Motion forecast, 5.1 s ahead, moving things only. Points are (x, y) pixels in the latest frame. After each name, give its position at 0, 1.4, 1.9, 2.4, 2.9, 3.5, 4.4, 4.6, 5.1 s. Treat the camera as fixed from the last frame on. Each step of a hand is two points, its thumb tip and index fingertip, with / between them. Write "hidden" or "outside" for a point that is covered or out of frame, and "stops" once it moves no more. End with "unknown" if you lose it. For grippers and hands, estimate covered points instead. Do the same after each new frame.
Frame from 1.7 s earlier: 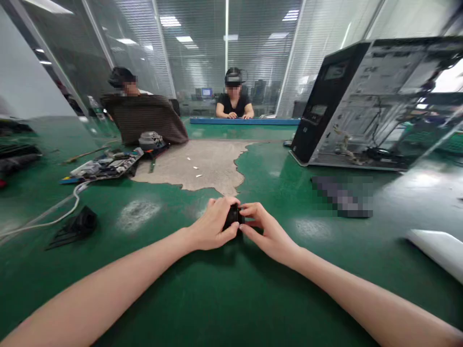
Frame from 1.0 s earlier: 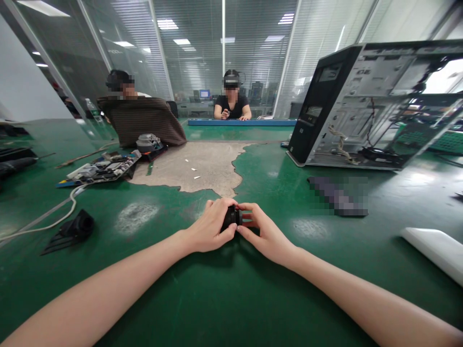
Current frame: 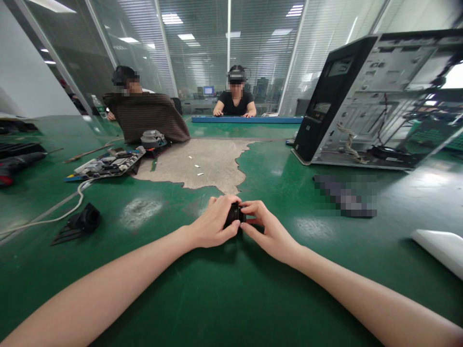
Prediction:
black plastic housing part: (234, 215) (228, 209) (217, 262) hidden hidden (242, 216) (237, 218) stops
left hand: (238, 222)/(244, 205) (241, 224)/(233, 200) (219, 280)/(240, 247) unknown
right hand: (245, 225)/(242, 213) (255, 227)/(254, 209) (227, 276)/(227, 231) (230, 239)/(230, 226) (241, 226)/(240, 221) (247, 214)/(246, 208) stops

